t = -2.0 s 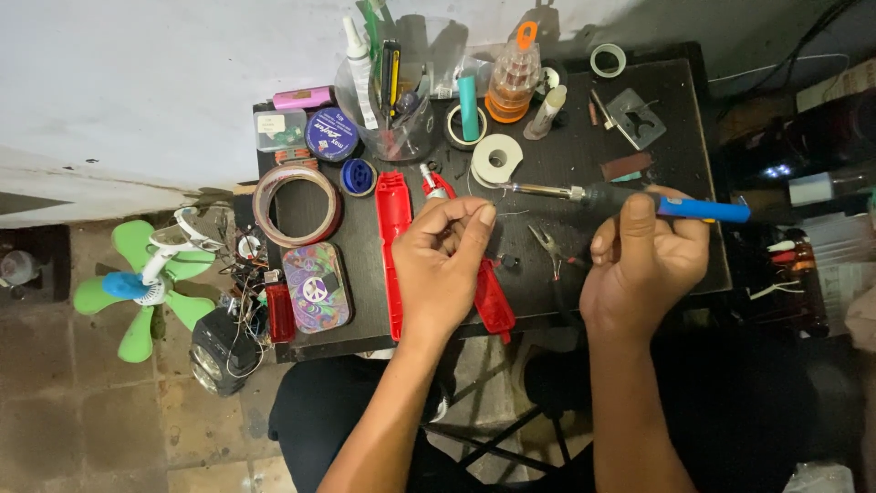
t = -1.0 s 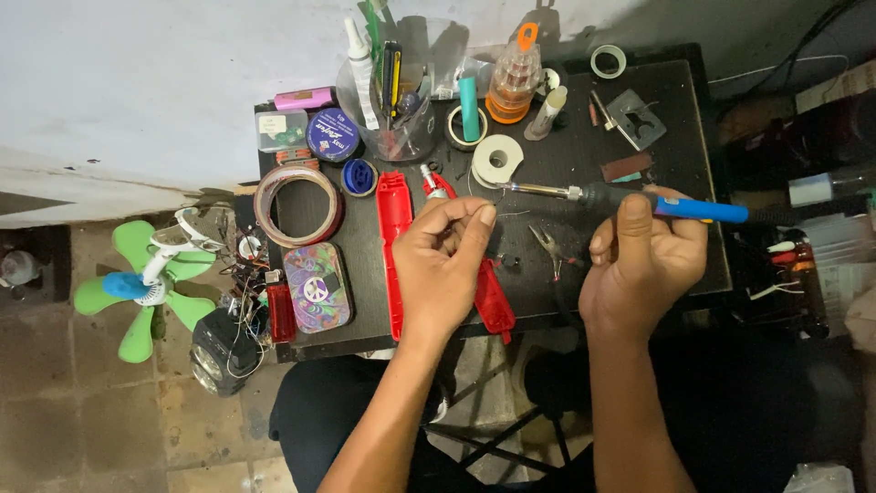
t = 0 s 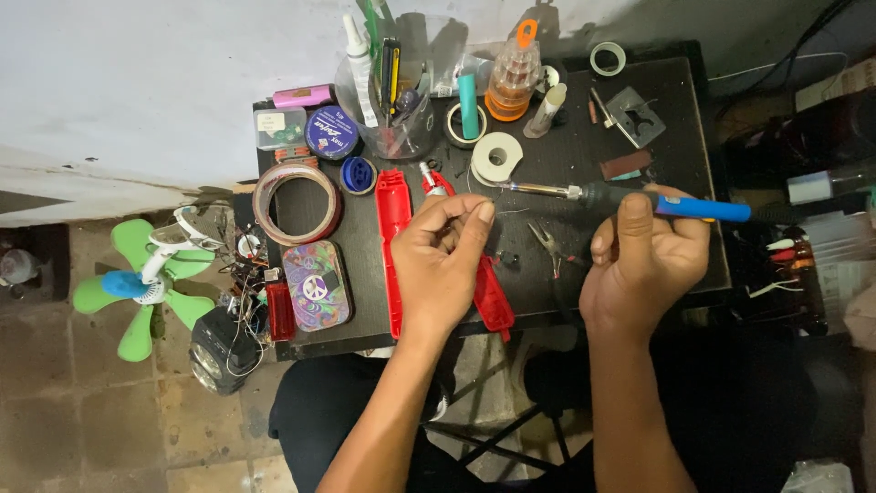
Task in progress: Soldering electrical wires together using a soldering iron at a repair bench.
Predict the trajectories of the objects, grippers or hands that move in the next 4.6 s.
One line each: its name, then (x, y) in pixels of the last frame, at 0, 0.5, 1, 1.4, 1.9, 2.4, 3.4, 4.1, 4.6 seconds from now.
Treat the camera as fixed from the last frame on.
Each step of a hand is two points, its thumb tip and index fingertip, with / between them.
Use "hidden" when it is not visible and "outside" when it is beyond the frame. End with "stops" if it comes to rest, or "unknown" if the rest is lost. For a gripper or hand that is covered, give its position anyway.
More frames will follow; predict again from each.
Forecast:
blue-handled soldering iron: (630, 199) (627, 198) (636, 198) (637, 197) (654, 197) (634, 199) (619, 206) stops
right hand: (641, 190)/(647, 189) (635, 188)/(646, 187) (648, 195)/(654, 190) (642, 209)/(670, 180) (691, 201)/(684, 186) (654, 206)/(660, 180) (632, 223)/(647, 198) (623, 226)/(642, 204) (634, 220)/(648, 196)

